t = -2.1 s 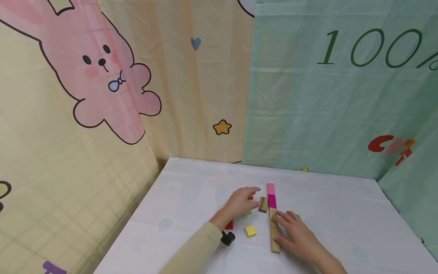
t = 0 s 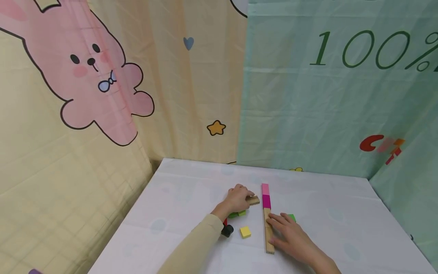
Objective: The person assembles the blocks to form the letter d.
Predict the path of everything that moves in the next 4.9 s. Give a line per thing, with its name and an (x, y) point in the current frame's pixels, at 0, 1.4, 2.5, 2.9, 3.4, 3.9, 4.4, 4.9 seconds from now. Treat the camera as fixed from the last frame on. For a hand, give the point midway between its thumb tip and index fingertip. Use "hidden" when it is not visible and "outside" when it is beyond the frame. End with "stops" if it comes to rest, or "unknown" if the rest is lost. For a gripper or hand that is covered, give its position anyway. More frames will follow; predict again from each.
left hand: (251, 202) (254, 206) (255, 207) (252, 198) (243, 195) (243, 208) (242, 214) (239, 214)

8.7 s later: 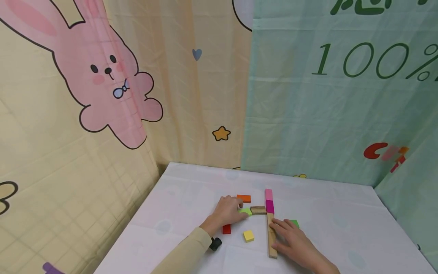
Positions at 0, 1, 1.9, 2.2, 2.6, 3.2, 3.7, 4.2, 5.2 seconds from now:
orange block: (244, 199) (244, 199) (245, 200) (245, 200) (244, 198) (245, 198) (245, 203) (241, 210) (234, 219)
left hand: (244, 214) (244, 199) (245, 202) (243, 201) (244, 197) (245, 197) (245, 203) (241, 210) (235, 219)

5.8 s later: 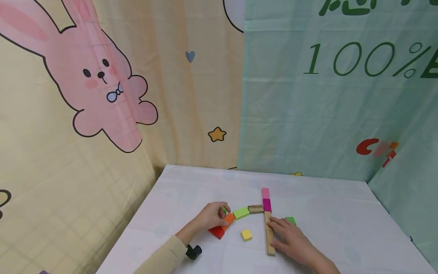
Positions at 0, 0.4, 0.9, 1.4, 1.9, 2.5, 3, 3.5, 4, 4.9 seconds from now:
left hand: (228, 220) (227, 223) (228, 223) (228, 222) (229, 223) (229, 222) (227, 212) (224, 206) stops

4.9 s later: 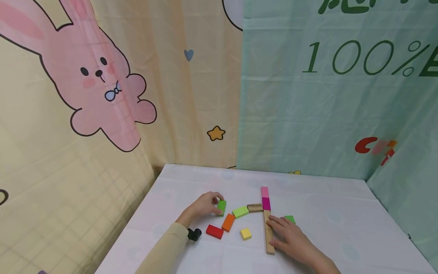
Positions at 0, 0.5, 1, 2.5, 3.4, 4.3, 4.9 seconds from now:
green rectangular block: (221, 208) (221, 208) (220, 207) (223, 208) (230, 219) (233, 229) (233, 237)
left hand: (222, 208) (222, 208) (221, 208) (225, 205) (232, 216) (234, 224) (231, 232)

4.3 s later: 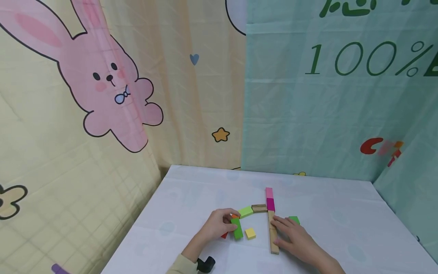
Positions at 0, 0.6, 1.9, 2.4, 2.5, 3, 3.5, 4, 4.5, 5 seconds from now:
green rectangular block: (237, 228) (237, 236) (234, 240) stops
red block: (224, 235) hidden hidden hidden hidden hidden hidden hidden hidden (215, 228)
left hand: (237, 223) (235, 231) (230, 237) (229, 238) (228, 238) (228, 238) (228, 238) (227, 238) (226, 231) (220, 223)

